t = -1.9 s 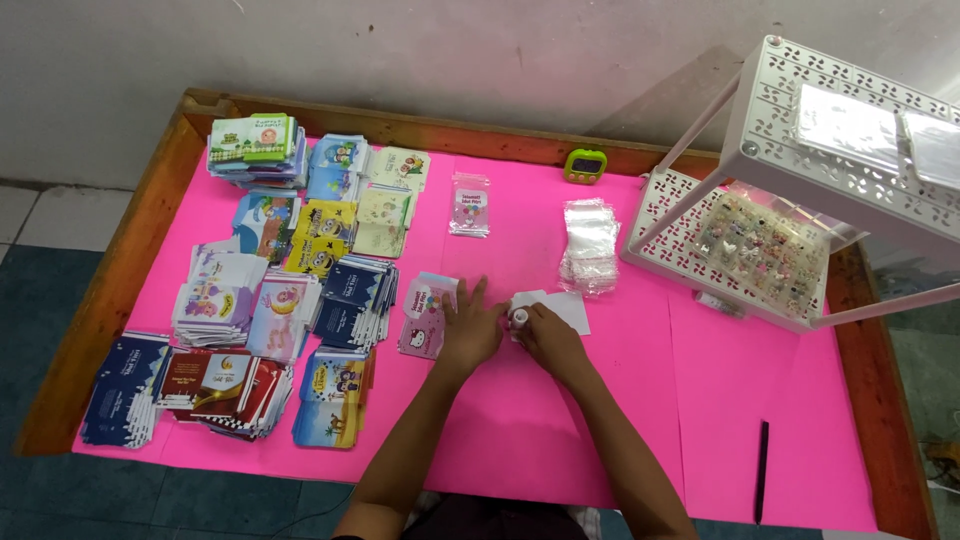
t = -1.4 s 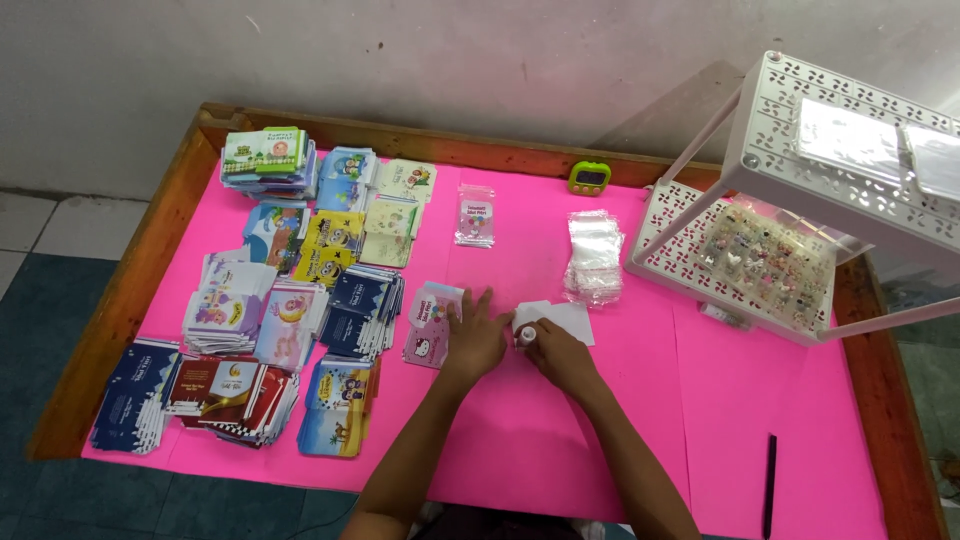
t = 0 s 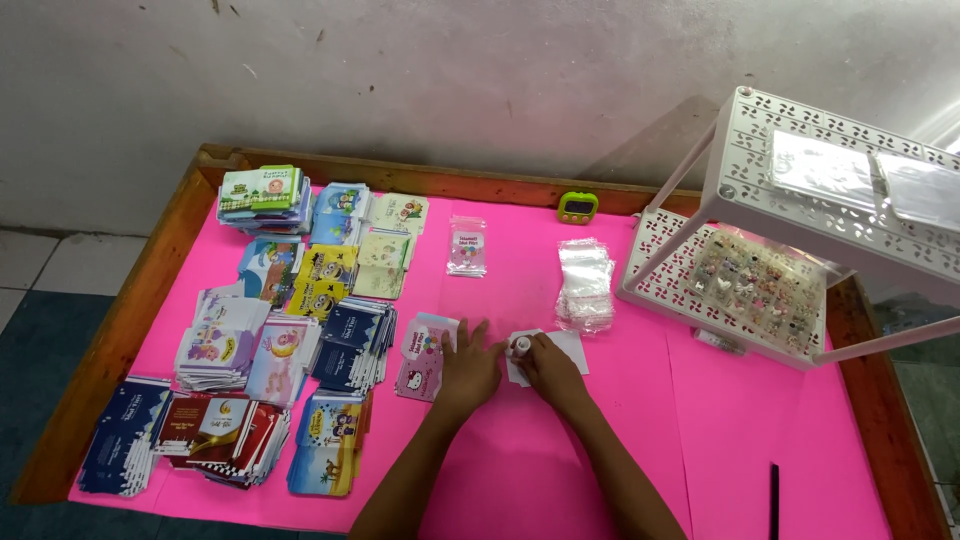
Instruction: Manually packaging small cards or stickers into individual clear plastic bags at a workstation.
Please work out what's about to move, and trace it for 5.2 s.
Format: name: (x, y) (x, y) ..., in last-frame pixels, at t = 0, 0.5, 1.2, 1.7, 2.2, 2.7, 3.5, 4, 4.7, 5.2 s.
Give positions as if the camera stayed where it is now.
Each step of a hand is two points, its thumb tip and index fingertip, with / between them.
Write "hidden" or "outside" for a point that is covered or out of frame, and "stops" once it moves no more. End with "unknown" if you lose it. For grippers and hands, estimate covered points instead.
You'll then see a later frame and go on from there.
white glue stick: (521, 347) (525, 366) (516, 349) (510, 334) (505, 326) (546, 320) (555, 324) (554, 357) (539, 375) (532, 375)
white unfolded paper envelope: (552, 351) (549, 351) (549, 351) (557, 350) (554, 354) (532, 355) (534, 352) (537, 359) (545, 356) (545, 355)
left hand: (493, 362)/(504, 349) (505, 375)/(503, 347) (511, 365)/(495, 335) (504, 366)/(498, 359) (514, 403)/(518, 384) (538, 399)/(519, 366) (530, 353)/(516, 326) (501, 360)/(505, 342) (505, 368)/(502, 340) (508, 371)/(509, 348)
right hand: (518, 359)/(520, 347) (521, 377)/(521, 368) (513, 363)/(517, 353) (506, 347)/(509, 335) (500, 343)/(505, 329) (530, 324)/(526, 318) (537, 324)/(534, 317) (535, 372)/(544, 357) (533, 387)/(533, 374) (526, 387)/(528, 376)

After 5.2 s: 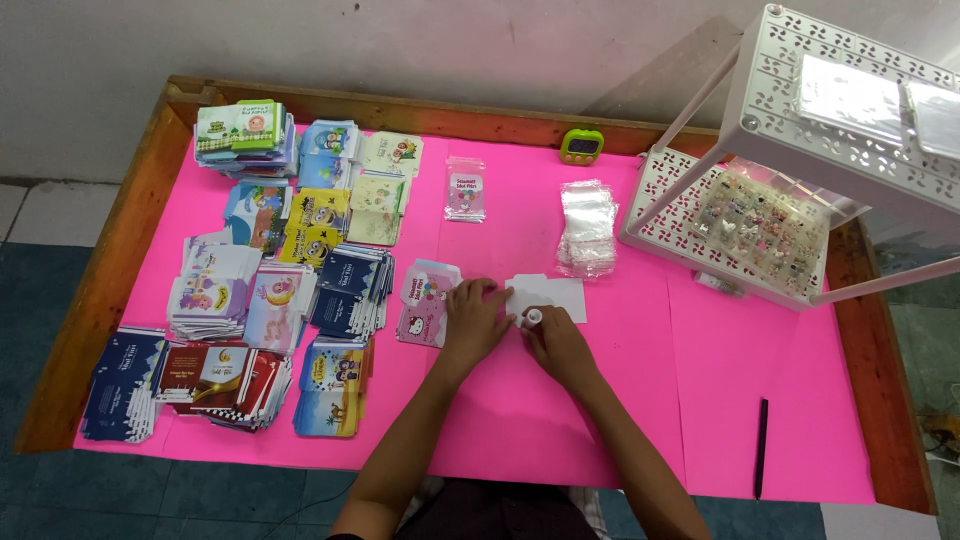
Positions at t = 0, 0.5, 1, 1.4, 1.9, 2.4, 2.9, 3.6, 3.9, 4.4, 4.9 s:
white glue stick: (533, 318) (518, 315) (536, 316) (554, 316) (546, 319) (530, 319) (520, 318) (525, 318) (556, 320) (503, 280) (511, 285)
right hand: (526, 330)/(528, 319) (514, 328)/(518, 317) (528, 330)/(532, 316) (541, 330)/(547, 315) (538, 334)/(540, 318) (523, 331)/(526, 316) (517, 331)/(517, 317) (517, 330)/(520, 315) (548, 333)/(552, 318) (505, 294)/(506, 278) (505, 299)/(510, 286)

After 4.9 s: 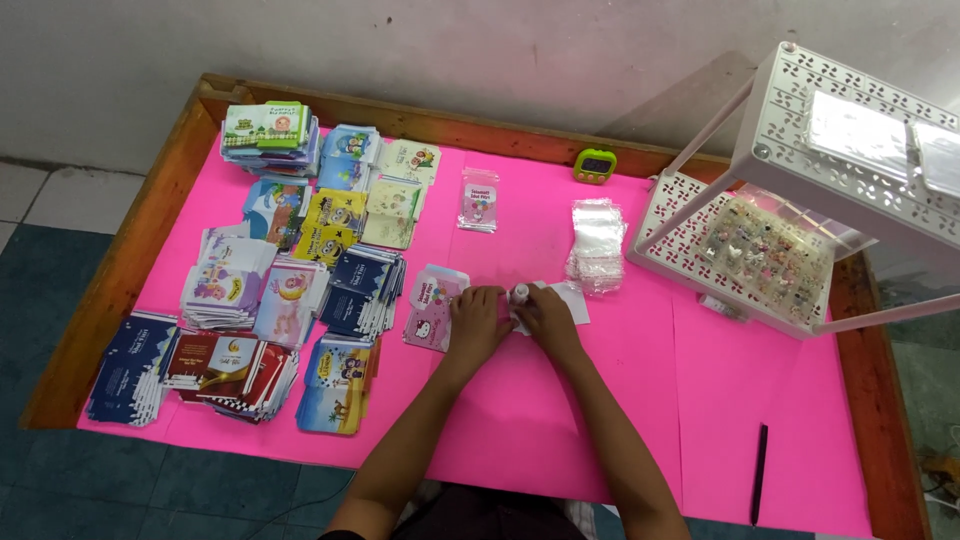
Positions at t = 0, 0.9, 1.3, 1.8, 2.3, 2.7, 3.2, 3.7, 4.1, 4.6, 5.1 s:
white glue stick: (519, 294) (521, 286) (520, 292) (524, 304) (520, 291) (516, 285) (519, 299) (526, 323) (583, 314) (626, 308) (590, 308)
left hand: (510, 323)/(501, 293) (510, 326)/(498, 292) (509, 325)/(501, 292) (510, 323)/(500, 293) (509, 323)/(499, 293) (510, 324)/(498, 293) (511, 322)/(500, 293) (500, 315)/(507, 304) (532, 322)/(529, 298) (551, 332)/(557, 312) (544, 327)/(545, 316)
right hand: (512, 307)/(518, 295) (511, 298)/(516, 283) (513, 302)/(518, 289) (514, 314)/(517, 299) (515, 301)/(516, 290) (510, 299)/(515, 282) (514, 314)/(518, 298) (520, 334)/(520, 322) (563, 318)/(569, 313) (603, 310)/(614, 304) (578, 322)/(590, 308)

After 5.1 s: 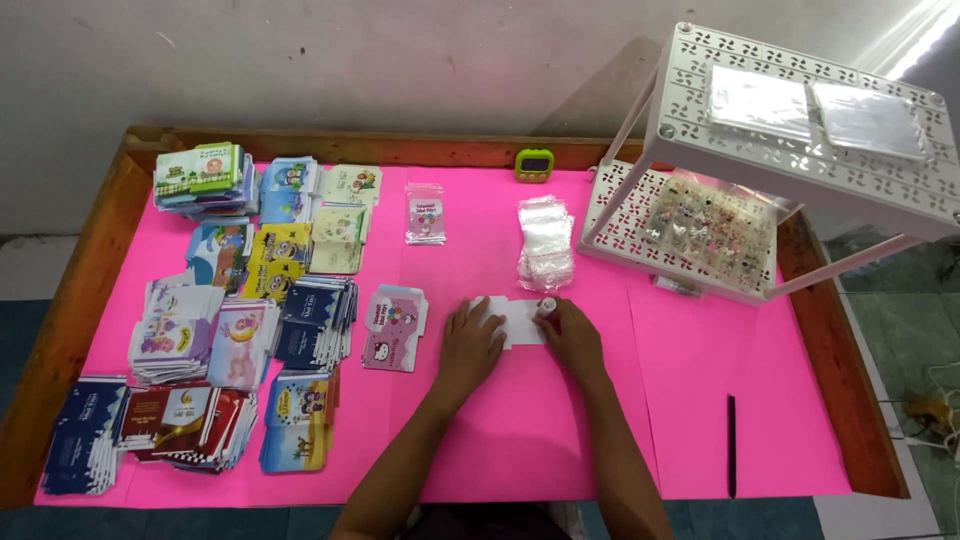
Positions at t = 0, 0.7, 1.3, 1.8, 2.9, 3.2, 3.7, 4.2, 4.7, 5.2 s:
white glue stick: (546, 306) (548, 327) (547, 315) (549, 318) (548, 302) (571, 295) (710, 322) (699, 329) (534, 308) (527, 312)
white unfolded paper envelope: (519, 321) (512, 320) (514, 321) (514, 320) (509, 322) stops
left hand: (502, 332)/(503, 320) (499, 334)/(500, 321) (501, 334)/(501, 320) (501, 333)/(500, 321) (494, 336)/(469, 303) (493, 336)/(470, 303) (495, 335)/(469, 304) (497, 335)/(470, 305) (493, 334)/(479, 302) (483, 322)/(475, 316)
right hand: (535, 322)/(546, 306) (537, 344)/(541, 325) (536, 332)/(542, 313) (541, 331)/(545, 313) (539, 315)/(548, 302) (551, 304)/(561, 298) (692, 312)/(695, 311) (684, 317)/(688, 317) (515, 314)/(522, 307) (504, 319)/(512, 311)

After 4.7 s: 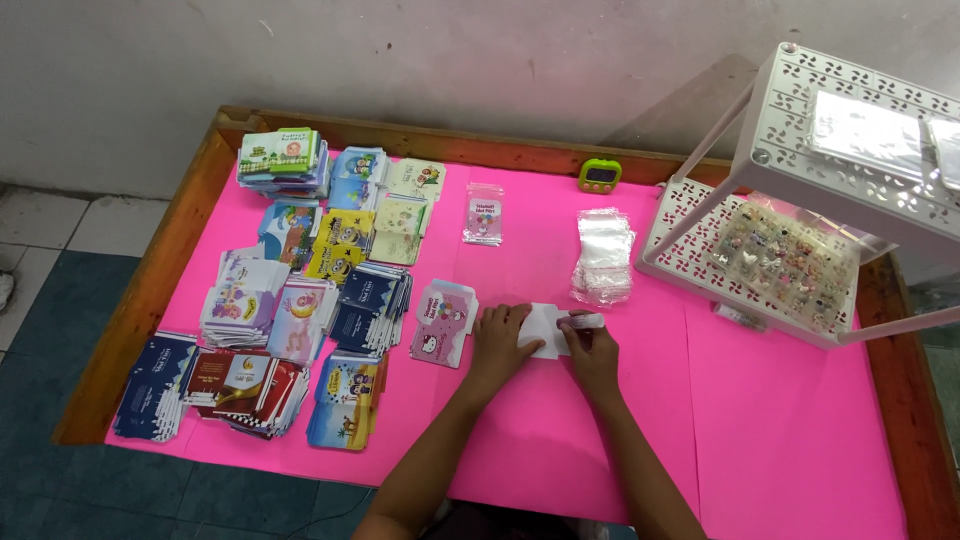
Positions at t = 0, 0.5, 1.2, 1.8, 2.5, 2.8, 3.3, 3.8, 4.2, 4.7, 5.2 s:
white glue stick: (583, 321) (576, 324) (569, 329) (529, 305) (530, 303) (529, 316) (530, 315) (530, 321) (527, 311) (531, 328) (532, 338)
white unfolded paper envelope: (546, 330) (550, 331) (550, 330) (570, 333) (574, 334) (572, 333) (573, 335) (571, 335) (574, 335) (569, 335) (565, 332)
left hand: (538, 342)/(526, 308) (529, 329)/(522, 322) (524, 341)/(528, 318) (523, 344)/(520, 312) (523, 344)/(517, 312) (523, 349)/(522, 319) (522, 352)/(523, 311) (518, 352)/(522, 313) (510, 340)/(523, 314) (510, 330)/(525, 312) (513, 347)/(526, 314)
right hand: (563, 325)/(571, 318) (552, 329)/(560, 321) (547, 337)/(554, 326) (522, 322)/(533, 311) (519, 322)/(533, 310) (522, 334)/(531, 319) (527, 332)/(531, 317) (529, 335)/(531, 323) (524, 327)/(527, 312) (528, 341)/(529, 330) (528, 353)/(530, 342)

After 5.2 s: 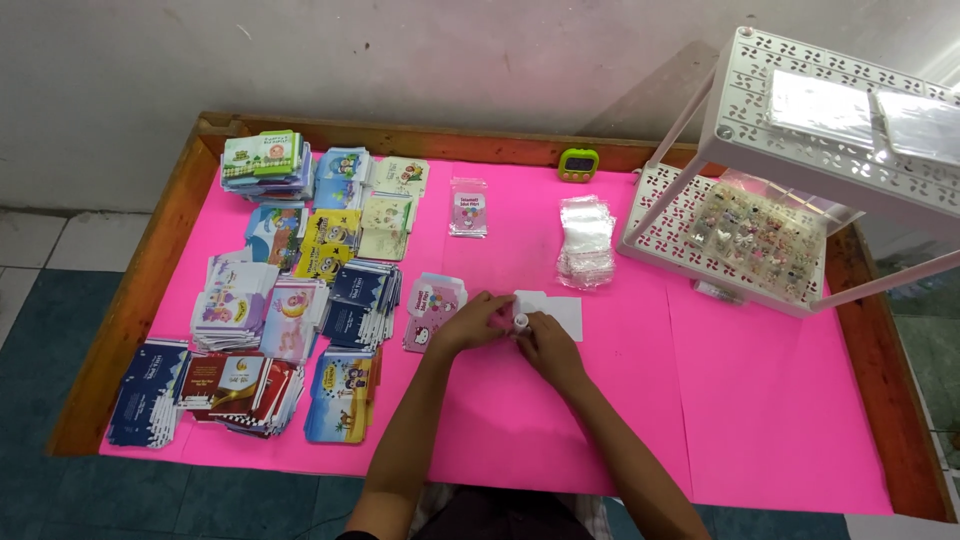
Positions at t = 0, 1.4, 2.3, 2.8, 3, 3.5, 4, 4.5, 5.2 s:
white glue stick: (521, 321) (521, 308) (515, 286) (519, 300) (517, 287) (520, 316) (517, 306) (515, 315) (519, 294)
left hand: (503, 331)/(514, 299) (507, 331)/(512, 301) (512, 327)/(504, 297) (509, 330)/(504, 296) (508, 330)/(504, 296) (506, 332)/(508, 294) (500, 311)/(511, 302) (502, 318)/(513, 310) (507, 323)/(511, 298)
right hand: (517, 336)/(519, 325) (517, 325)/(522, 311) (511, 302)/(517, 287) (517, 317)/(521, 303) (513, 302)/(520, 290) (515, 330)/(521, 319) (513, 318)/(517, 307) (516, 327)/(517, 319) (515, 308)/(520, 298)

